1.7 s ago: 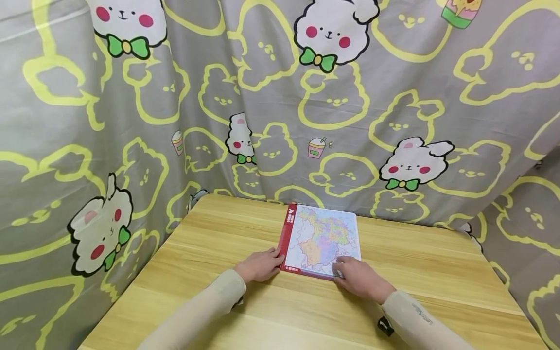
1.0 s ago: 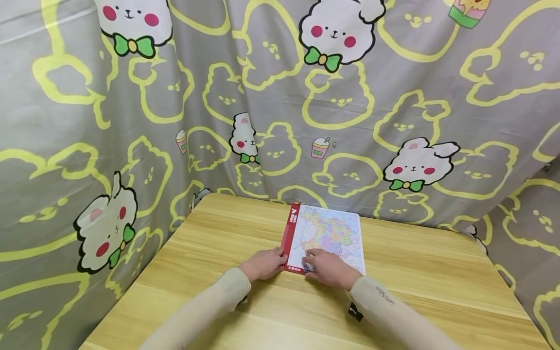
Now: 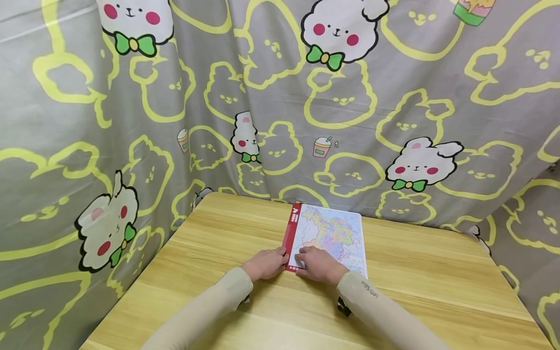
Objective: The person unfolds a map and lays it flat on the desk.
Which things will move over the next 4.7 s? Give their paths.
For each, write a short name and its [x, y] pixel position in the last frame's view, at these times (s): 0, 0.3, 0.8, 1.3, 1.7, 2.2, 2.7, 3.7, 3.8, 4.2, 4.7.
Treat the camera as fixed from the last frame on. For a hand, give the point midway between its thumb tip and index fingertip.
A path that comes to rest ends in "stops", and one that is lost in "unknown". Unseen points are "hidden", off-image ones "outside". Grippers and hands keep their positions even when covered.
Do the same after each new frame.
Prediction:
left hand: [286, 267] [287, 266] [287, 265] [288, 266] [289, 264] [291, 264] [288, 270] [284, 273] [282, 272] [279, 274] [274, 272]
right hand: [296, 269] [297, 269] [298, 265] [301, 257] [305, 254] [313, 248] [324, 245] [345, 245] [345, 245] [348, 245] [354, 245]

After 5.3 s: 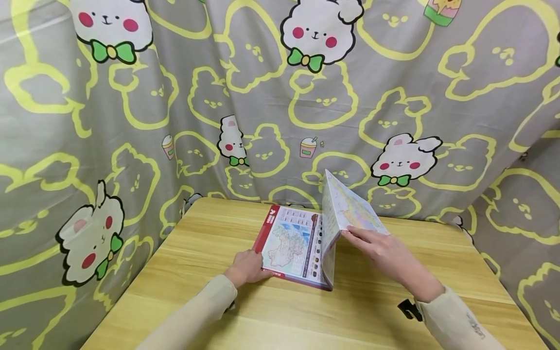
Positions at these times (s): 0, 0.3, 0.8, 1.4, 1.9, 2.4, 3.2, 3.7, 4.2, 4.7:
left hand: [265, 273] [266, 272] [260, 273] [248, 272] [244, 272] [244, 271] [234, 269] [229, 268] [225, 267] [221, 266]
right hand: [351, 242] [354, 242] [356, 243] [360, 244] [365, 248] [375, 253] [379, 260] [380, 263] [380, 269] [377, 274]

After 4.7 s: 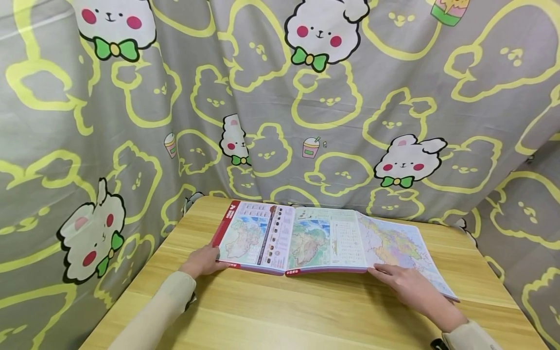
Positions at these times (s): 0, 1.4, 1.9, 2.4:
right hand: [380, 276] [373, 290] stops

